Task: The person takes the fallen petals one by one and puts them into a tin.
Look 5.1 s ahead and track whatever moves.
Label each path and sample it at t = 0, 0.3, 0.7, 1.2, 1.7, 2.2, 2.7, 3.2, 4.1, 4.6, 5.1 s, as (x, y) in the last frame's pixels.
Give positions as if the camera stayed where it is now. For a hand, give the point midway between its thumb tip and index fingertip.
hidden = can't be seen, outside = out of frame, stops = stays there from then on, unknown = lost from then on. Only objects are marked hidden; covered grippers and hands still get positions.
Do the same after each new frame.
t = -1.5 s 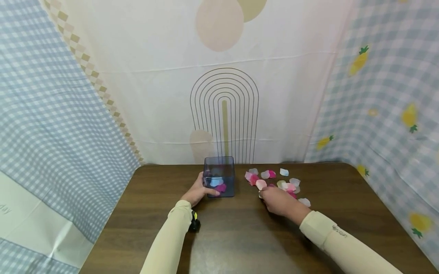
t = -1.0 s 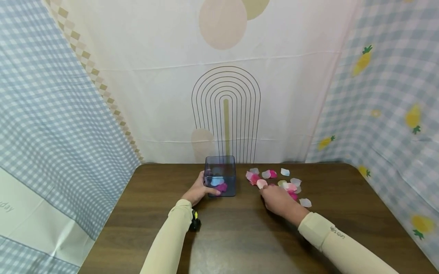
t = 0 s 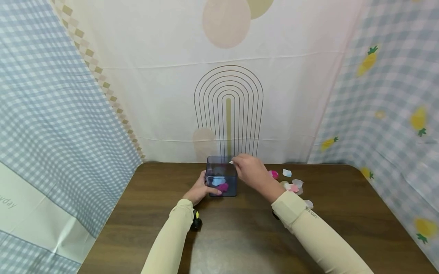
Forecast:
pale yellow petal: (232, 162) (225, 164) (217, 164) (217, 166) (220, 179) stops
pale pink petal: (264, 185) (264, 185) (264, 185) (264, 185) (264, 185) (264, 185) (264, 185) (262, 185) (260, 184) (249, 167) (235, 163)
right hand: (234, 163) (227, 164) (219, 163) (220, 166) (220, 166) (233, 159) (265, 175) (266, 191) (265, 187) (251, 170) (238, 164)

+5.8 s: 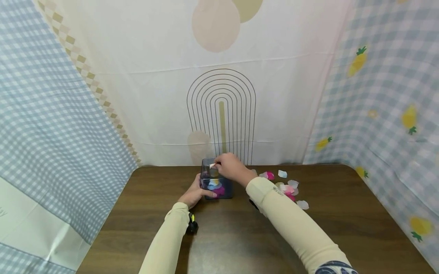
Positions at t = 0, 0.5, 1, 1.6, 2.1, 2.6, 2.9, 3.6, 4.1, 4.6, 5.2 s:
pale pink petal: (213, 165) (212, 168) (211, 170) (216, 179) stops
magenta petal: hidden hidden hidden hidden hidden hidden (287, 195) (286, 193) (289, 192) (261, 173) (233, 160)
right hand: (215, 166) (215, 168) (215, 170) (215, 166) (256, 168) (275, 186) (287, 199) (289, 199) (293, 193) (262, 173) (234, 160)

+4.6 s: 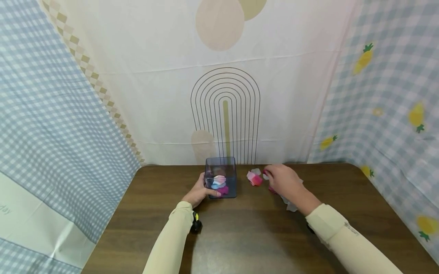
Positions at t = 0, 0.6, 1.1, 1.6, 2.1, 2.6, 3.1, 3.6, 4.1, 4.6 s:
magenta petal: (266, 172) (237, 159) (218, 165) (216, 168) (220, 181) stops
right hand: (267, 172) (239, 160) (220, 165) (219, 167) (219, 169) (227, 162) (277, 185) (286, 204) (291, 208) (293, 200)

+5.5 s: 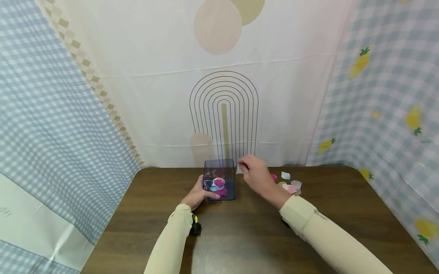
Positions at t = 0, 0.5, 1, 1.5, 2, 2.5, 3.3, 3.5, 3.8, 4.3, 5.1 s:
pale lavender petal: (241, 168) (227, 166) (219, 171) (218, 173) (221, 183) stops
white petal: (305, 206) (305, 206) (305, 206) (305, 206) (305, 206) (305, 206) (305, 206) (305, 206) (301, 204) (296, 193) (239, 173)
right hand: (241, 164) (226, 162) (219, 167) (219, 169) (218, 169) (238, 163) (289, 187) (299, 199) (303, 206) (298, 201) (241, 175)

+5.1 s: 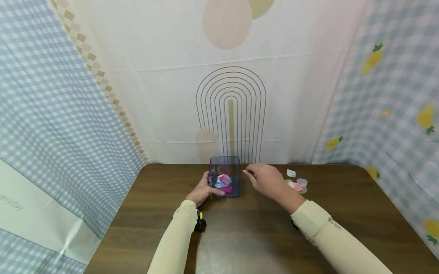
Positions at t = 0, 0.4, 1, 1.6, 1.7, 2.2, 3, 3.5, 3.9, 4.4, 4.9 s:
white petal: (246, 171) (239, 170) (225, 165) (223, 168) (224, 170) (234, 180) stops
light blue petal: (292, 201) (292, 201) (292, 201) (292, 201) (292, 201) (292, 201) (292, 201) (292, 201) (291, 200) (286, 192) (286, 189)
right hand: (248, 173) (240, 171) (226, 167) (225, 169) (225, 169) (225, 167) (239, 163) (287, 181) (292, 204) (291, 197) (291, 192)

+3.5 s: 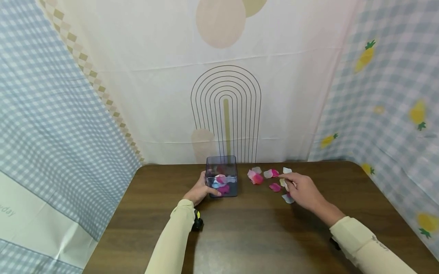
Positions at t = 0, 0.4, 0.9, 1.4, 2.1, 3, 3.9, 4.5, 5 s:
light blue petal: (288, 199) (287, 198) (283, 190) (282, 187) (260, 160) (217, 168) (220, 179) stops
right hand: (283, 179) (289, 201) (287, 195) (287, 190) (264, 161) (220, 168) (219, 169) (223, 161) (275, 168)

